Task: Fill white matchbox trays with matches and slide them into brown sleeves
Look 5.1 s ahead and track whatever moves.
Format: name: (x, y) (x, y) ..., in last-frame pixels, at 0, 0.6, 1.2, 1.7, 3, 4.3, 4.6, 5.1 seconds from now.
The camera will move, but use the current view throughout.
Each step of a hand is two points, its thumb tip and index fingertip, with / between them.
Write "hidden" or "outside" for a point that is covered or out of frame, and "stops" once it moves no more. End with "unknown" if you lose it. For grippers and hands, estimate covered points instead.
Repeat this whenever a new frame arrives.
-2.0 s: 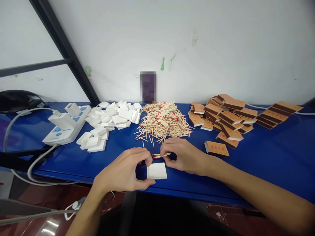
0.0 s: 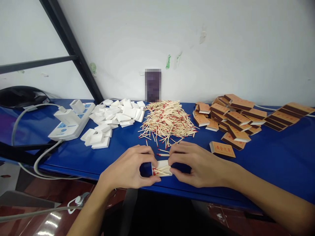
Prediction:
a few red-tipped matches: (164, 153) (165, 153) (171, 160) (175, 160) hidden hidden hidden hidden
bundle of red-tipped matches: hidden hidden hidden hidden (187, 153) (188, 151) (190, 153) (192, 162)
left hand: (160, 180)/(157, 171) (161, 180)/(156, 175) (159, 181)/(150, 170) (159, 182)/(150, 170) (159, 182)/(158, 172) (159, 178)/(162, 164) (159, 178)/(162, 165) (160, 178)/(166, 163)
right hand: (173, 168)/(173, 171) (171, 153)/(169, 153) (180, 164)/(180, 164) (182, 161)/(184, 163) (197, 161)/(185, 150) (191, 150)/(185, 150) (192, 151)/(192, 155) (199, 165)/(194, 167)

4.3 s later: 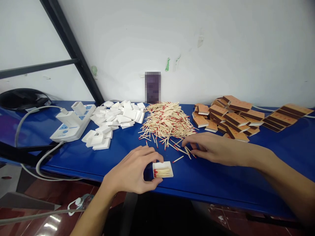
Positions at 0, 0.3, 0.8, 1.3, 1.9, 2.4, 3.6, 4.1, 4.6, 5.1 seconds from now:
white matchbox tray: (163, 169) (163, 169) (163, 170) (163, 171) (164, 172) (162, 173) (162, 175) (161, 184) (160, 177) (160, 175)
bundle of red-tipped matches: (187, 152) (189, 154) (192, 163) (171, 158) (174, 157) (175, 158) (176, 159) (175, 162) (178, 163) (171, 161)
left hand: (159, 179)/(162, 165) (159, 179)/(162, 166) (160, 179)/(166, 164) (160, 181)/(166, 165) (165, 188)/(175, 165) (166, 187)/(173, 168) (169, 187)/(176, 171) (173, 205)/(174, 182) (173, 196)/(173, 173) (172, 193)/(171, 171)
right hand: (190, 151)/(185, 151) (192, 152)/(191, 156) (198, 166)/(193, 168) (175, 158)/(167, 160) (180, 153)/(172, 158) (180, 155)/(176, 159) (184, 153)/(176, 159) (184, 158)/(176, 162) (186, 161)/(180, 167) (177, 159)/(169, 162)

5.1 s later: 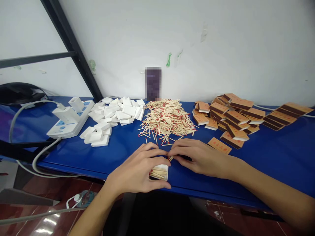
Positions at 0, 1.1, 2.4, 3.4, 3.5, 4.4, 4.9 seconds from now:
white matchbox tray: (159, 172) (157, 165) stops
left hand: (172, 190)/(171, 168) (172, 180)/(168, 151) (151, 144)/(139, 160) (149, 142)/(148, 151) (150, 142)/(149, 150) (145, 142)/(151, 141) (140, 148)/(153, 142)
right hand: (176, 156)/(168, 159) (183, 142)/(190, 145) (172, 155)/(171, 156) (184, 147)/(188, 151) (183, 145)/(188, 149) (185, 140)/(184, 141) (189, 141)/(187, 145)

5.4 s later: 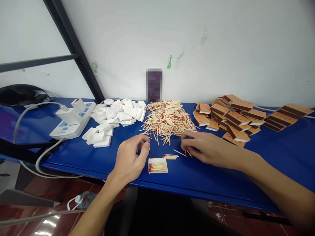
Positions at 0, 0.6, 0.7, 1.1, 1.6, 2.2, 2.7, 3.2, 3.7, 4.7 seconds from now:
left hand: (147, 142)/(150, 145) (149, 141)/(151, 146) (149, 141)/(150, 146) (149, 141)/(151, 145) (142, 143)/(149, 143) (147, 145)/(149, 146) (149, 147)/(150, 151) (157, 148)/(158, 153) (156, 156)/(159, 150) (165, 187)/(167, 156)
right hand: (190, 148)/(189, 153) (189, 148)/(183, 154) (190, 148)/(183, 153) (188, 149)/(189, 154) (181, 146)/(180, 149) (178, 147)/(177, 151) (178, 148)/(176, 151) (172, 147)/(174, 151) (165, 149)/(168, 151) (174, 149)/(174, 152)

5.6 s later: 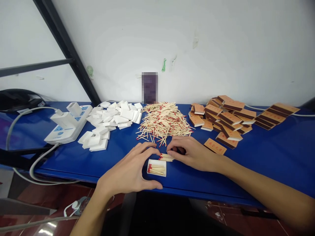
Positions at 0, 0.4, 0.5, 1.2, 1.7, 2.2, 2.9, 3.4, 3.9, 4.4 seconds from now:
left hand: (162, 188)/(162, 157) (163, 188)/(162, 155) (163, 188)/(162, 156) (163, 183)/(163, 160) (162, 179)/(162, 161) (161, 179)/(162, 161) (160, 180)/(156, 163) stops
right hand: (168, 151)/(168, 155) (169, 160)/(168, 156) (169, 160)/(168, 157) (165, 157)/(163, 158) (165, 156)/(160, 152) (171, 161)/(169, 158) (167, 162)/(168, 158) (169, 159)/(167, 156) (169, 159)/(169, 158) (165, 161)/(168, 158)

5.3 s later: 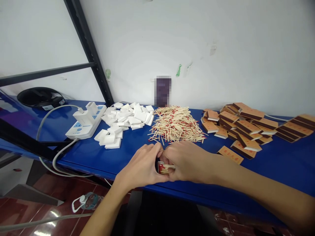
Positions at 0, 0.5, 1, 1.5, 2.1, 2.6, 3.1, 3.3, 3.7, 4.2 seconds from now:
left hand: (170, 176)/(158, 161) (175, 183)/(161, 161) (176, 184)/(168, 164) (174, 180)/(168, 165) (175, 180)/(169, 164) (176, 183)/(171, 165) (179, 184)/(174, 163) (178, 182)/(174, 164) (178, 182)/(173, 162) (179, 184)/(173, 159)
right hand: (171, 171)/(175, 169) (171, 169)/(169, 170) (176, 165)/(176, 167) (176, 174)/(171, 175) (177, 175)/(175, 177) (183, 153)/(179, 155) (185, 147)/(174, 144) (183, 146)/(174, 145) (177, 153)/(174, 153) (177, 151)/(173, 149)

